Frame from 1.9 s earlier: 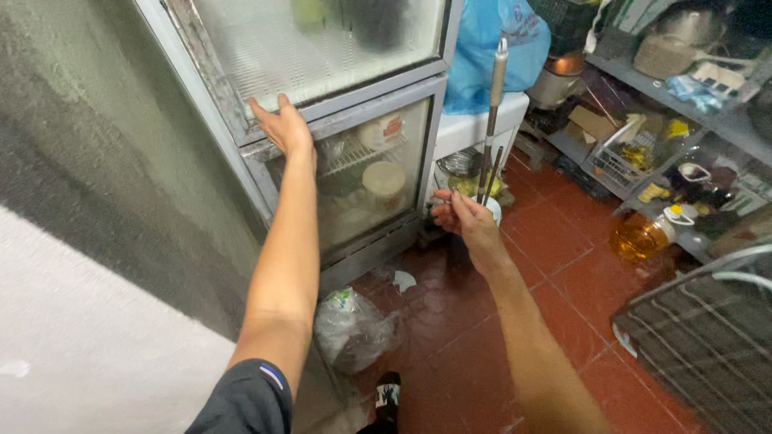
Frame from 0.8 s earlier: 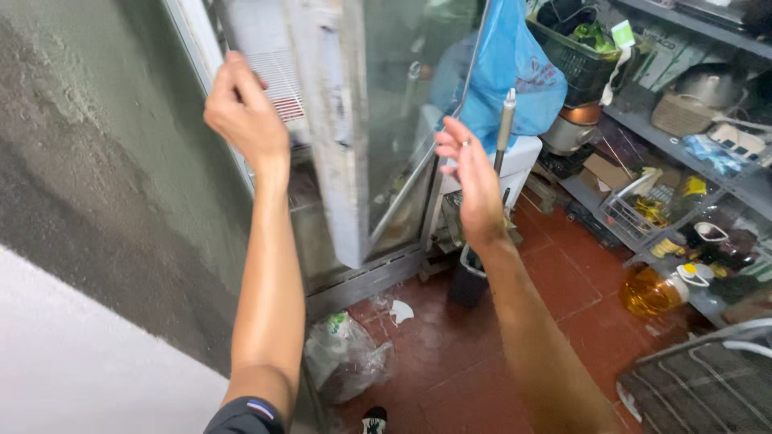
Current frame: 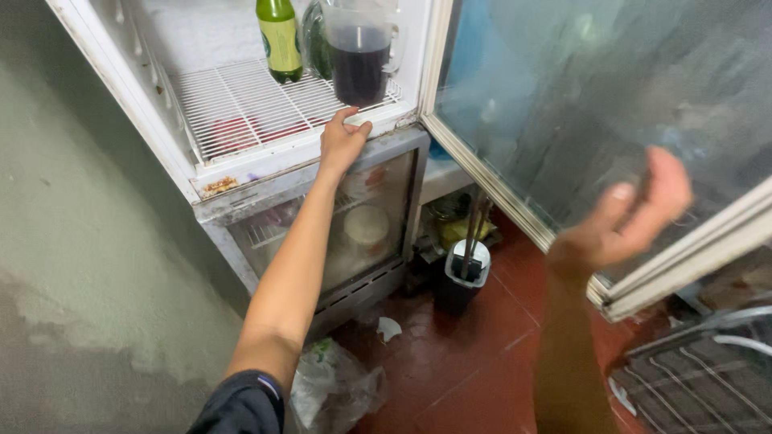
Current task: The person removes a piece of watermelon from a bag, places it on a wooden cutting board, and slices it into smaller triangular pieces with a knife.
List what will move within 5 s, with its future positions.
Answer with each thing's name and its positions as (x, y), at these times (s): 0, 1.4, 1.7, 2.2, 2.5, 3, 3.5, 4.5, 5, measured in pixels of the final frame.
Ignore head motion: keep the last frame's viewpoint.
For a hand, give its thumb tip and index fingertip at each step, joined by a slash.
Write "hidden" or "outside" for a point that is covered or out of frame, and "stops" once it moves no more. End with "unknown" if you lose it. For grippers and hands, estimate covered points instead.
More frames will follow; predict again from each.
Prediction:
glass refrigerator door: (615, 127) (469, 20) stops
plastic pitcher of dark liquid: (359, 55) (277, 49) (242, 55) (221, 56) (220, 62) (229, 76) stops
cut watermelon: (315, 42) (315, 42) (315, 42) (328, 44) (329, 41) (335, 42) (337, 70) (390, 160) (417, 246)
clear plastic bag: (314, 39) (314, 39) (314, 39) (328, 38) (328, 36) (337, 40) (351, 75) (396, 165) (429, 251)
left hand: (368, 126)/(355, 110) (317, 99)/(248, 77) (290, 101)/(221, 79) (275, 95)/(206, 72) (267, 99)/(207, 84) (326, 94)/(337, 99) (342, 45)/(309, 67) (406, 195)/(359, 140) (469, 302)/(360, 240)
right hand: (627, 187)/(654, 152) (302, 23)/(297, 38) (275, 36)/(274, 54) outside outside outside/(354, 3) (385, 51)/(383, 66) (437, 135)/(402, 130) (514, 206)/(450, 192)

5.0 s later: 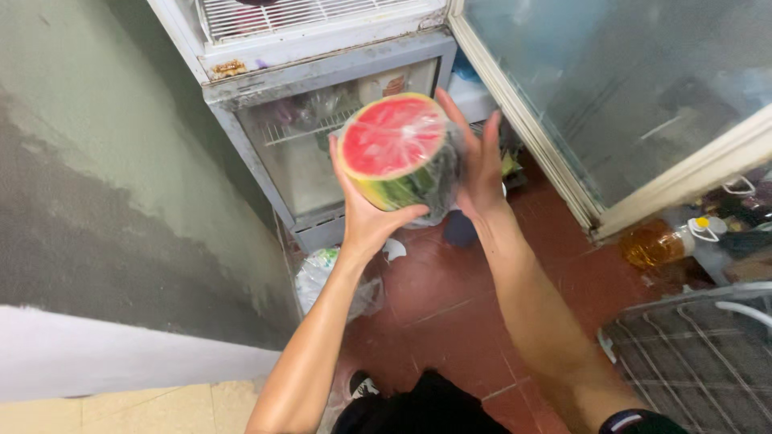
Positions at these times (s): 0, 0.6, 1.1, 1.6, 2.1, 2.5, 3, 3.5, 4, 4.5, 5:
glass refrigerator door: (627, 84) (635, 102) (405, 186) hidden hidden hidden hidden hidden hidden hidden hidden
cut watermelon: (398, 154) (378, 284) outside outside outside outside hidden hidden hidden hidden hidden
clear plastic bag: (413, 163) (395, 289) outside outside outside hidden hidden hidden hidden hidden hidden
left hand: (428, 208)/(329, 132) (343, 333)/(358, 274) outside outside outside outside unknown
right hand: (496, 112)/(435, 93) (656, 183)/(737, 164) (388, 238)/(423, 199) outside outside outside unknown

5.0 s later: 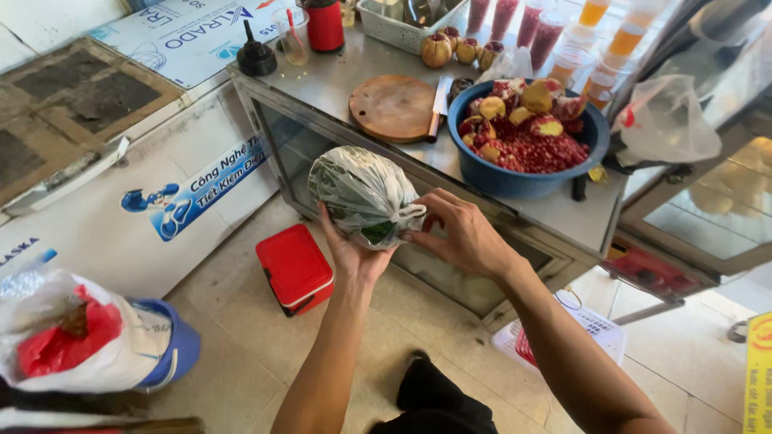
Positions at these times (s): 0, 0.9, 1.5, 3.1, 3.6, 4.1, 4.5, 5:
cut watermelon: (361, 195) (376, 37) (377, 31) (357, 33) (364, 40) (382, 49) (390, 67) (390, 62)
clear plastic bag: (370, 199) (378, 21) (388, 28) (361, 41) (411, 59) (442, 44) (469, 31) hidden
left hand: (319, 206)/(362, 184) (350, 32)/(386, 35) (357, 24)/(372, 43) (356, 40)/(352, 37) (330, 39)/(358, 44) (358, 33)/(381, 51) (373, 42)/(386, 76) (384, 86)/(413, 40)
right hand: (409, 237)/(411, 212) (382, 16)/(385, 15) (401, 28)/(407, 35) (375, 5)/(378, 7) (449, 34)/(453, 37) unknown

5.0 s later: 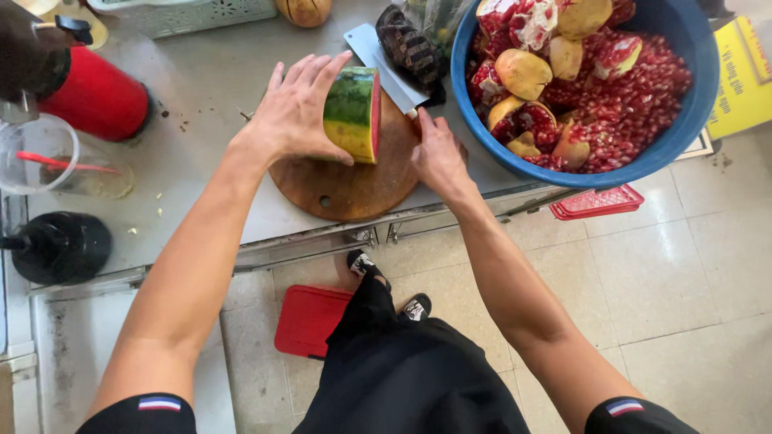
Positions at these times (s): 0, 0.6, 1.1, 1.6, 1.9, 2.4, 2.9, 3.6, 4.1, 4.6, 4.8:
cut watermelon: (328, 116) (329, 115) (329, 111) (329, 108) (331, 109) (339, 107) (341, 107) (344, 103) (345, 110) (343, 97) (338, 100)
wooden-handled knife: (401, 94) (407, 129) (358, 110) (356, 113) (362, 95) (385, 113) (390, 118) (398, 110) (437, 111) (432, 120) (428, 110)
round watermelon slice: hidden hidden hidden hidden hidden hidden hidden (396, 101) (430, 119) stops
left hand: (350, 158)/(337, 49) (367, 149)/(355, 62) (360, 157)/(330, 52) (360, 157)/(331, 51) (358, 157)/(334, 55) (359, 158)/(337, 58) (355, 156)/(339, 58) (355, 155)/(336, 57) (329, 161)/(376, 81) (348, 148)/(372, 95) (351, 149)/(351, 43)
right hand: (418, 143)/(420, 104) (417, 174)/(431, 142) (390, 161)/(396, 145) (389, 176)/(398, 155) (384, 157)/(391, 143) (387, 168)/(397, 156) (389, 175)/(397, 165) (402, 166)/(403, 168) (427, 161)/(426, 155) (423, 171)/(424, 164) (420, 173)/(423, 159)

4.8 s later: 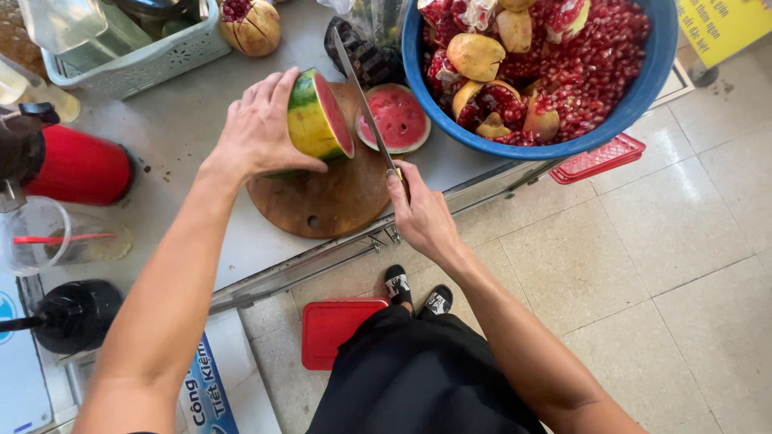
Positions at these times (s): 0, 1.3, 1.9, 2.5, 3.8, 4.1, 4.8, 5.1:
cut watermelon: (298, 124) (293, 115) (297, 108) (299, 110) (298, 120) (292, 120) stops
wooden-handled knife: (372, 121) (345, 129) (337, 119) (344, 119) (389, 128) (383, 134) (353, 114) (328, 112)
round watermelon slice: hidden hidden hidden (336, 97) (397, 105) stops
left hand: (322, 168)/(297, 68) (324, 158)/(283, 64) (320, 158)/(279, 63) (323, 154)/(284, 61) (302, 171)/(333, 132) (309, 164)/(342, 136) (336, 156)/(286, 61) (332, 154)/(277, 60)
right hand: (390, 178)/(392, 163) (362, 175)/(369, 156) (356, 171)/(363, 159) (355, 155)/(362, 145) (403, 162)/(395, 163) (398, 169)/(391, 173) (379, 168)/(380, 149) (354, 169)/(361, 150)

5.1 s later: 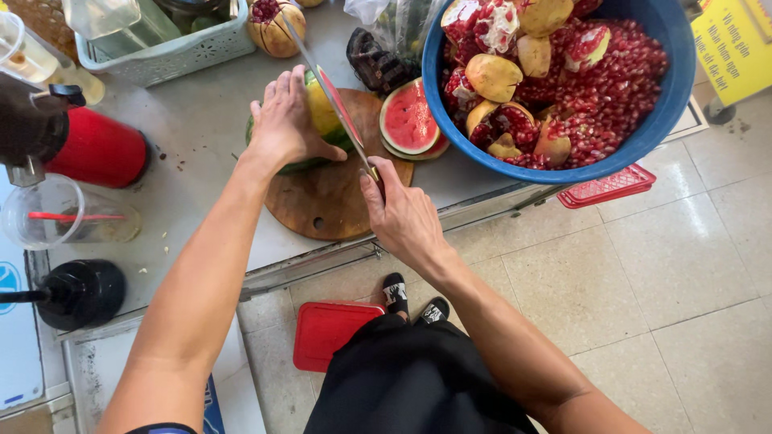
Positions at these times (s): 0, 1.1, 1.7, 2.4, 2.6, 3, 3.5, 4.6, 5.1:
wooden-handled knife: (344, 121) (347, 122) (332, 104) (343, 123) (343, 121) (345, 129) (394, 131) (397, 129) (374, 127)
round watermelon slice: hidden hidden hidden hidden hidden (344, 104) (395, 89) (398, 102) (398, 102)
left hand: (343, 160)/(298, 65) (337, 155)/(291, 66) (336, 155)/(294, 67) (334, 156)/(294, 68) (333, 157)/(296, 65) (335, 157)/(298, 67) (301, 164)/(296, 64) (301, 165)/(345, 150) (306, 172)/(269, 78)
right hand: (363, 178)/(372, 160) (364, 165)/(372, 160) (351, 154)/(360, 141) (362, 173)/(372, 169) (361, 171)/(371, 169) (358, 167)/(368, 163) (411, 167)/(402, 170) (407, 158)/(402, 169) (389, 166)/(386, 168)

